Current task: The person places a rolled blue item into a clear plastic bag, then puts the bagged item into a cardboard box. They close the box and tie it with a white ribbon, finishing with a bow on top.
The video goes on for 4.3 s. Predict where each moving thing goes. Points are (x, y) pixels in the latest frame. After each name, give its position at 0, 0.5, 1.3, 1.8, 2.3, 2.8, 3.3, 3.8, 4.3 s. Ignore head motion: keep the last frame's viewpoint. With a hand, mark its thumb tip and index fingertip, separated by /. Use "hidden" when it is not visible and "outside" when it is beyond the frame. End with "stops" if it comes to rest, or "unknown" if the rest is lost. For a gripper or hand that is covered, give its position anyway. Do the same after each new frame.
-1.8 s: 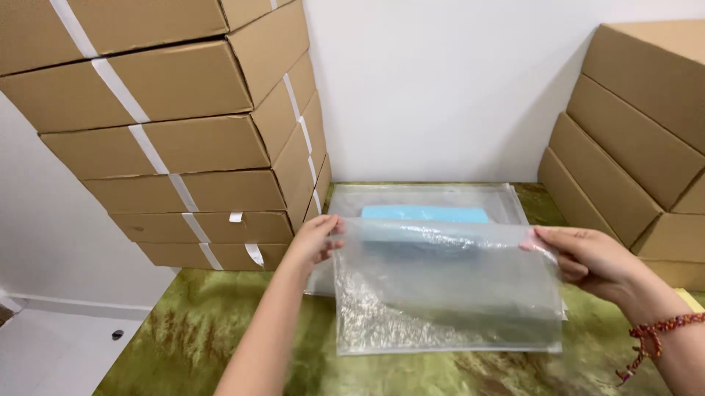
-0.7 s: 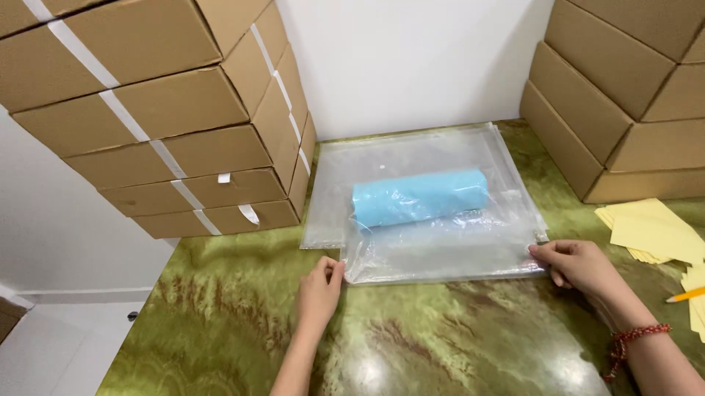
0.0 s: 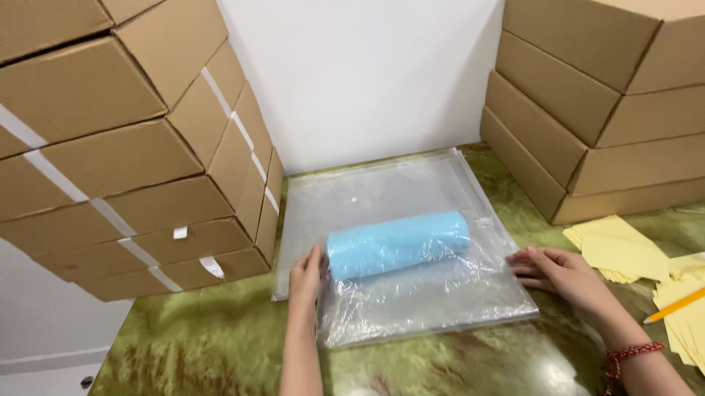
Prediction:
clear plastic bag with blue roll: (410, 264) (407, 256) (416, 272) (423, 272) (415, 271) (428, 278) (429, 277) (434, 282) (434, 282)
left hand: (316, 246)/(320, 249) (332, 239)/(332, 236) (327, 239)/(334, 236) (327, 238)/(339, 241) (404, 251)/(399, 238) (426, 269)/(411, 244) (435, 280)/(417, 244) (583, 185)/(573, 164) (658, 130)/(652, 122)
right hand: (527, 248)/(509, 258) (462, 204)/(458, 218) (478, 214)/(483, 216) (482, 214)/(485, 218) (447, 236)/(445, 221) (437, 262)/(437, 238) (475, 250)/(473, 232) (627, 213)/(618, 194) outside

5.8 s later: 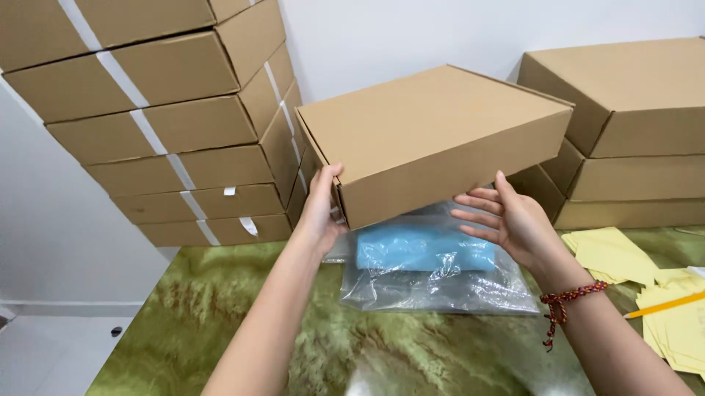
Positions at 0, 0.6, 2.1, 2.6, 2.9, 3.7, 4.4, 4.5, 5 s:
clear plastic bag with blue roll: (430, 262) (430, 262) (437, 280) (433, 271) (439, 298) (450, 349) (454, 279) (449, 235) (433, 214)
brown cardboard box: (430, 137) (453, 190) (407, 134) (440, 181) stops
left hand: (342, 159)/(326, 171) (349, 189)/(365, 201) (348, 258)/(342, 246) (354, 284)/(349, 274) (352, 324)/(347, 299) (355, 355)/(351, 351) (344, 258)/(329, 275) (350, 224)/(344, 238) (376, 209)/(365, 203)
right hand: (496, 173)/(470, 194) (523, 200)/(511, 217) (489, 168)/(486, 174) (525, 305)/(530, 299) (544, 357)/(545, 356) (543, 370)/(542, 379) (557, 253)/(532, 252) (542, 210)/(526, 208) (498, 178)/(492, 170)

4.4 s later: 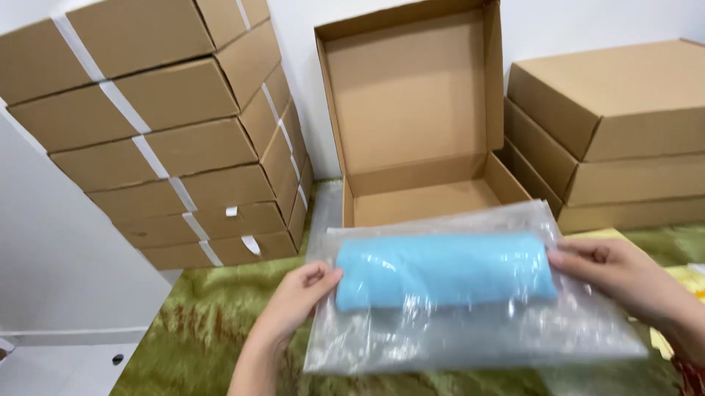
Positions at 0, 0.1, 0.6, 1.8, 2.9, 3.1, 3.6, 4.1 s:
clear plastic bag with blue roll: (452, 286) (444, 243) (429, 222) (423, 218) hidden hidden hidden hidden
brown cardboard box: (421, 171) (421, 171) (421, 171) (414, 139) (438, 226) (436, 224) (428, 214) (339, 119)
left hand: (343, 271)/(328, 289) (347, 237)/(341, 251) (373, 221)/(362, 216) (341, 203)/(336, 194) (347, 278)/(336, 265) (341, 282)/(338, 275) (328, 266)/(325, 248) (271, 198)/(259, 181)
right hand: (548, 256)/(525, 255) (531, 214)/(516, 213) (489, 185)/(483, 178) (514, 125)/(537, 109) (592, 302)/(571, 265) (590, 254)/(565, 245) (557, 232)/(545, 237) (566, 163)/(556, 136)

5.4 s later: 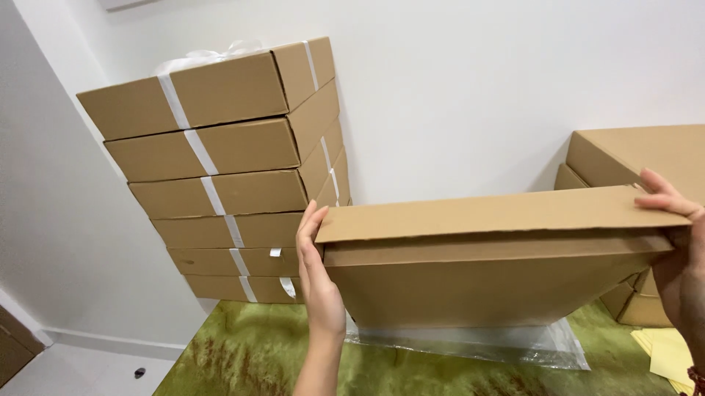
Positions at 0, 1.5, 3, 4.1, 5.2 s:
brown cardboard box: (485, 259) (490, 336) (486, 324) stops
left hand: (308, 241)/(326, 212) (417, 344)/(413, 324) outside outside outside
right hand: (693, 209)/(640, 209) outside/(624, 365) outside outside outside

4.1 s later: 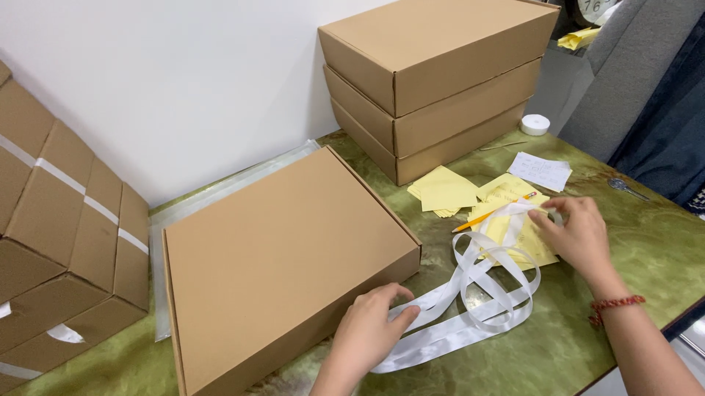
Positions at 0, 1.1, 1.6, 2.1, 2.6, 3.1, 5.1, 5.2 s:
brown cardboard box: (286, 264) (286, 264) (286, 264) (286, 264) (286, 264) (286, 264) (288, 206) (275, 200)
white ribbon: (479, 297) (426, 327) (390, 269) (325, 365) (283, 385) (255, 246) (311, 336) (305, 334)
left hand: (415, 308)/(411, 306) (396, 273)/(423, 254) (177, 279)/(209, 307) outside (155, 295)/(177, 308) (132, 311)/(136, 331) (139, 332)/(137, 326) (115, 322)/(124, 322)
right hand: (528, 218)/(540, 215) (421, 281)/(416, 290) (470, 170)/(459, 169) (511, 240)/(469, 220) (282, 260)/(289, 321) (376, 186)/(391, 198) (418, 173)/(402, 177) (391, 162)/(397, 155)

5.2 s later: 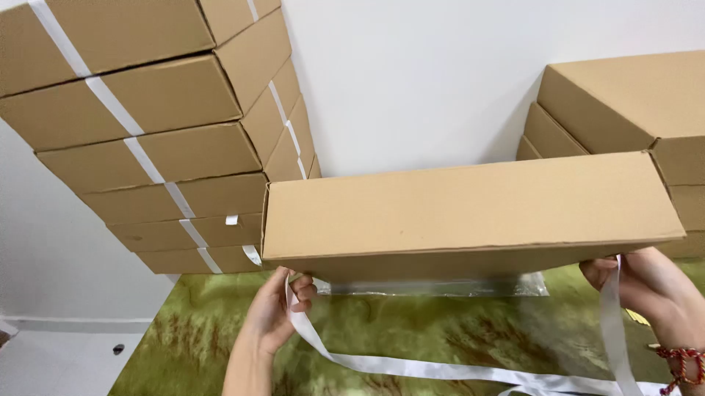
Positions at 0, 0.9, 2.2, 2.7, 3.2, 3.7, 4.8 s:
brown cardboard box: (468, 225) (438, 191) stops
white ribbon: (452, 371) (464, 348) (455, 268) (453, 266) (450, 272) (446, 277) (435, 276)
left hand: (294, 266)/(300, 269) (355, 242)/(360, 232) (461, 265)/(466, 268) (453, 262)/(458, 264) (431, 287)/(446, 285) (401, 387)/(399, 390) (425, 167)/(391, 194)
right hand: (595, 232)/(607, 227) (537, 231)/(531, 226) (448, 277)/(438, 273) (450, 278)/(448, 281) (453, 268)/(458, 284) (451, 270)/(465, 285) (450, 277)/(460, 301)

